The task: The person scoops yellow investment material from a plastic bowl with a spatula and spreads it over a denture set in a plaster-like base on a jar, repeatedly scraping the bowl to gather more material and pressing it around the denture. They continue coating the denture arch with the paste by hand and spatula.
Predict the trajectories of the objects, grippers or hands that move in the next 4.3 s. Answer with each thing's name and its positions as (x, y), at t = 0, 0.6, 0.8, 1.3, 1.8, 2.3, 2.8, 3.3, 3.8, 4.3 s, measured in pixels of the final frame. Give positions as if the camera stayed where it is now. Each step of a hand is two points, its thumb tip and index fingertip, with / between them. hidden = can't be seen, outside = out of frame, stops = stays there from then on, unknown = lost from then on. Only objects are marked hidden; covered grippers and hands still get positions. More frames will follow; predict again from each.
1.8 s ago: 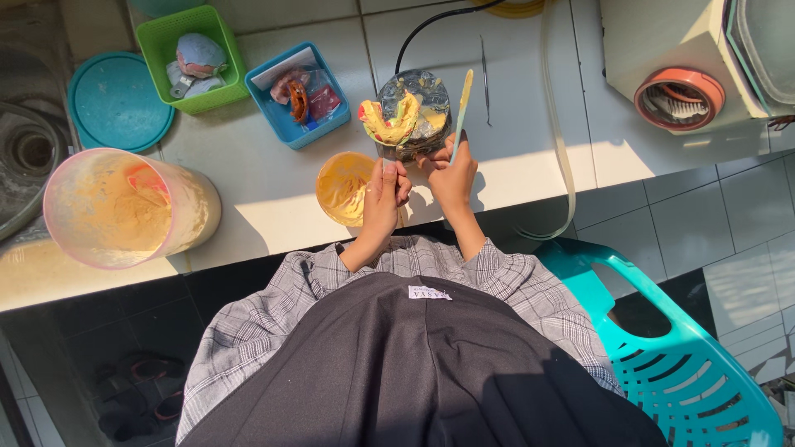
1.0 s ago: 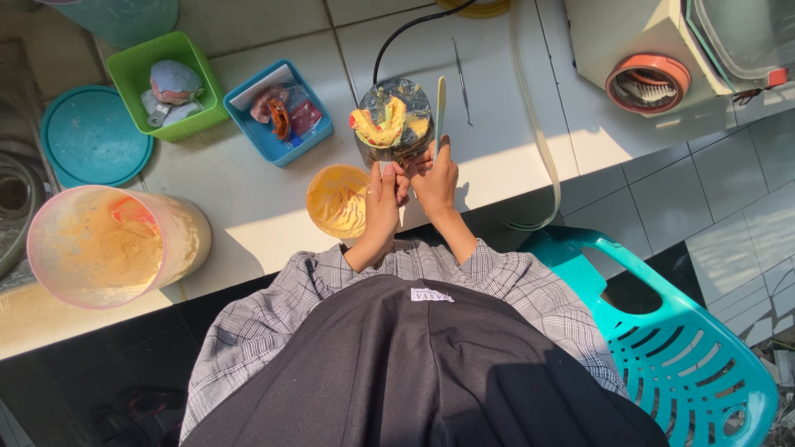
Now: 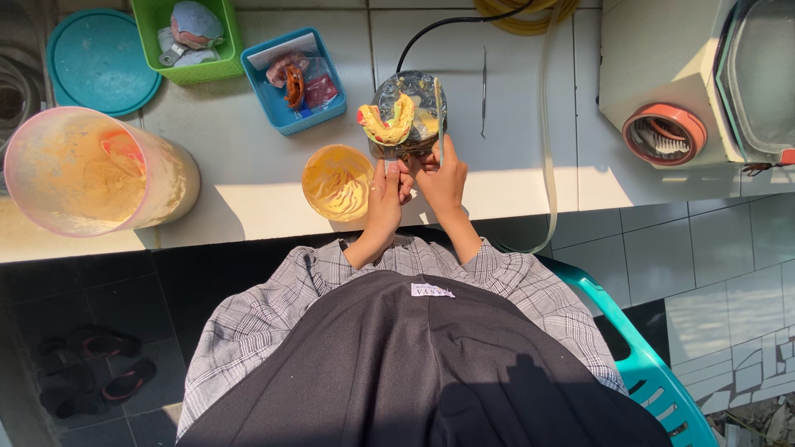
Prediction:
orange mixing bowl: (338, 183) (338, 183) (338, 183) (338, 183) (350, 197) (401, 354) outside outside outside outside
light blue spatula: (440, 120) (533, 123) (529, 113) (412, 176) (374, 222) (415, 365) outside outside outside outside
dental impression tray with yellow plaster: (386, 124) (403, 115) (401, 113) (410, 117) stops
left hand: (393, 164)/(404, 174) (405, 150)/(414, 163) (400, 145)/(410, 161) (299, 223)/(319, 230) (317, 180)/(356, 174) (402, 273)/(428, 299) (440, 422)/outside outside outside outside
right hand: (412, 157)/(430, 153) (492, 143)/(504, 158) (506, 139)/(511, 141) (436, 183)/(427, 167) (384, 236)/(374, 219) (434, 388)/(428, 373) outside outside outside outside

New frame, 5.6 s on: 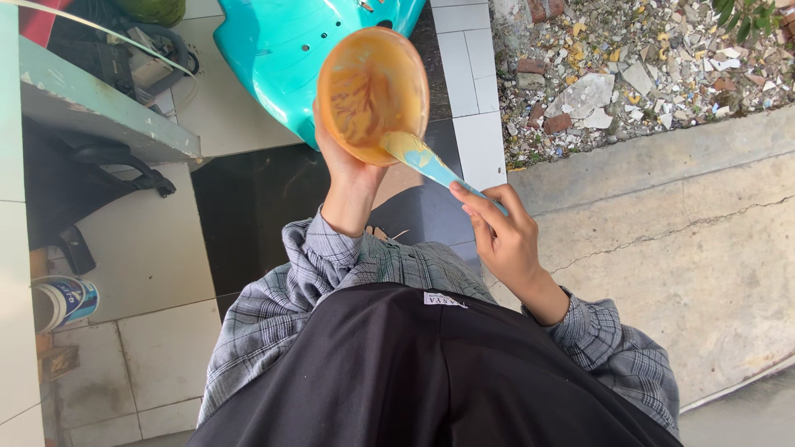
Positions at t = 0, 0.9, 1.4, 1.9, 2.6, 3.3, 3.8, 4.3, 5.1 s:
orange mixing bowl: (373, 96) (250, 164) (108, 368) outside outside outside outside outside outside
light blue spatula: (437, 170) (333, 147) (221, 349) outside outside outside outside outside outside
left hand: (320, 89)/(358, 61) (176, 179)/(218, 134) (73, 426)/(51, 382) outside outside outside outside outside outside
right hand: (474, 208)/(457, 184) (382, 151)/(363, 138) (230, 335)/(217, 343) outside outside outside unknown

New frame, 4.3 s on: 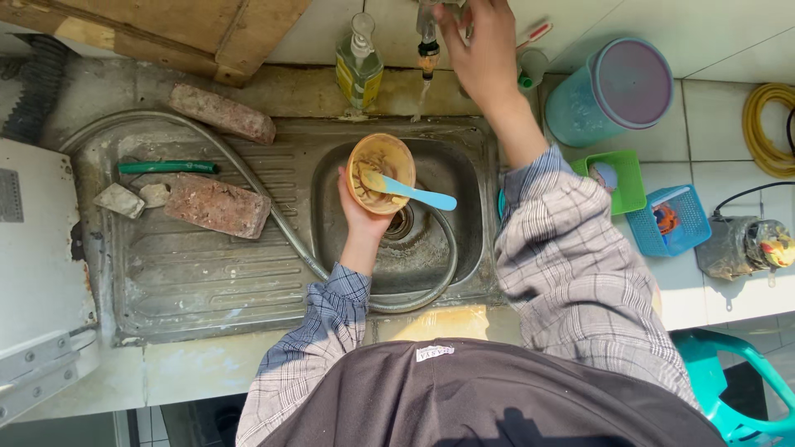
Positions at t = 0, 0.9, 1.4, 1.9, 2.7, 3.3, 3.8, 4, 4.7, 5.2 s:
orange mixing bowl: (381, 174) (381, 180) (370, 191) (366, 203) (478, 287) (605, 446) outside outside outside outside
light blue spatula: (406, 190) (410, 196) (403, 209) (400, 217) (498, 341) outside outside outside outside outside
left hand: (336, 163)/(370, 144) (335, 177)/(368, 156) (322, 189)/(357, 166) (312, 215)/(350, 183) (429, 286)/(462, 254) (575, 410)/(612, 414) outside outside outside outside
right hand: (450, 9)/(461, 14) (413, 120)/(406, 113) unknown

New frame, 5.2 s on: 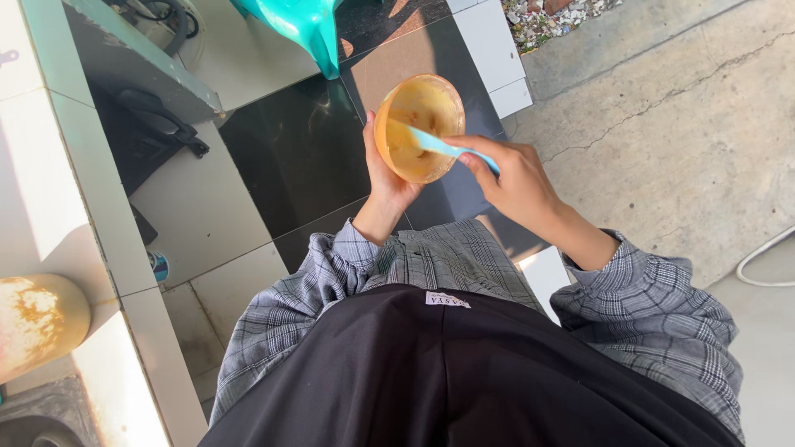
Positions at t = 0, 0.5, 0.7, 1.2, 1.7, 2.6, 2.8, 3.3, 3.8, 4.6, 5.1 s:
orange mixing bowl: (420, 129) (393, 119) (386, 126) (381, 123) (383, 131) (369, 120) (331, 120) (232, 121) (245, 119) (290, 115) (289, 121)
light blue spatula: (442, 147) (426, 131) (425, 140) (422, 140) (418, 143) (385, 121) (378, 138) (314, 139) (347, 127) (365, 148) (311, 125)
left hand: (364, 113)/(414, 99) (336, 112)/(380, 89) (331, 115)/(379, 92) (322, 113)/(371, 89) (321, 117)/(378, 95) (309, 129)/(353, 97) (270, 141)/(319, 99) (184, 160)/(218, 103) (195, 154)/(227, 98) (229, 132)/(261, 98) (232, 145)/(269, 102)
right hand: (468, 159)/(449, 139) (448, 146)/(427, 130) (463, 154)/(436, 140) (471, 147)/(434, 139) (467, 150)/(429, 143) (426, 133)/(401, 120) (425, 152)/(386, 140) (372, 156)/(331, 147) (387, 131)/(367, 122) (385, 140)/(366, 140) (357, 133)/(326, 121)

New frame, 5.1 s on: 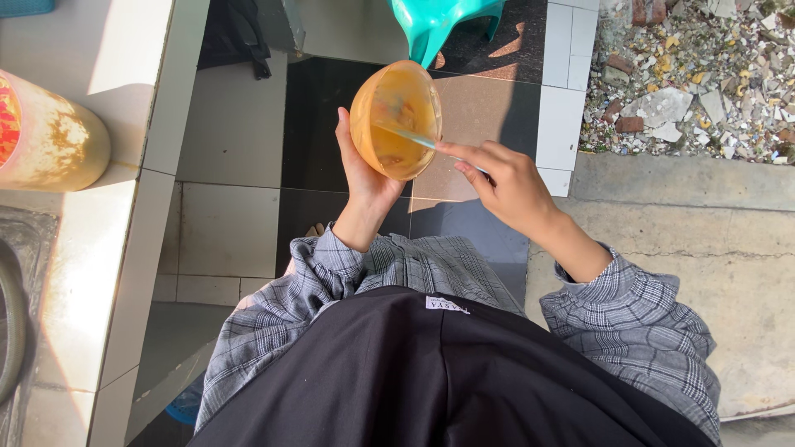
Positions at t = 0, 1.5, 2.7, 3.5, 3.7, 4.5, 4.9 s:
orange mixing bowl: (396, 120) outside outside outside outside outside outside
light blue spatula: (425, 142) outside outside (11, 44) (17, 48) outside outside
left hand: (338, 114)/(389, 95) outside outside outside outside outside (62, 3)/outside
right hand: (458, 169)/(441, 146) (15, 14)/outside outside outside/(8, 8) outside/(17, 9) outside outside

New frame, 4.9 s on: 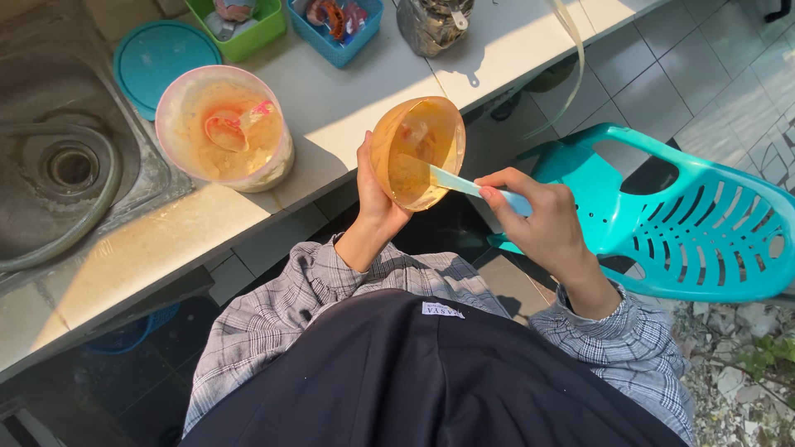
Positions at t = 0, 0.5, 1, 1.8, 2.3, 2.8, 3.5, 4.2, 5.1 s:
orange mixing bowl: (417, 153) (563, 282) (493, 223) (194, 163) (234, 74) (271, 10) (531, 229) (607, 411) outside
light blue spatula: (462, 185) (602, 328) (529, 265) (266, 161) (290, 100) (324, 49) (583, 231) outside outside
pink-rimmed tub of plaster powder: (227, 129) (227, 129) (227, 129) (238, 99) outside outside outside hidden hidden
left hand: (366, 135)/(410, 122) (537, 249)/(572, 260) (455, 211)/(492, 200) (168, 171)/(181, 129) (185, 55)/(207, 19) outside (514, 184)/(550, 201) (608, 371)/(634, 395) (640, 430)/outside
right hand: (482, 194)/(482, 183) (607, 361)/(616, 354) (548, 280)/(548, 271) (265, 56)/(265, 60) outside outside (619, 304)/(607, 246) outside outside

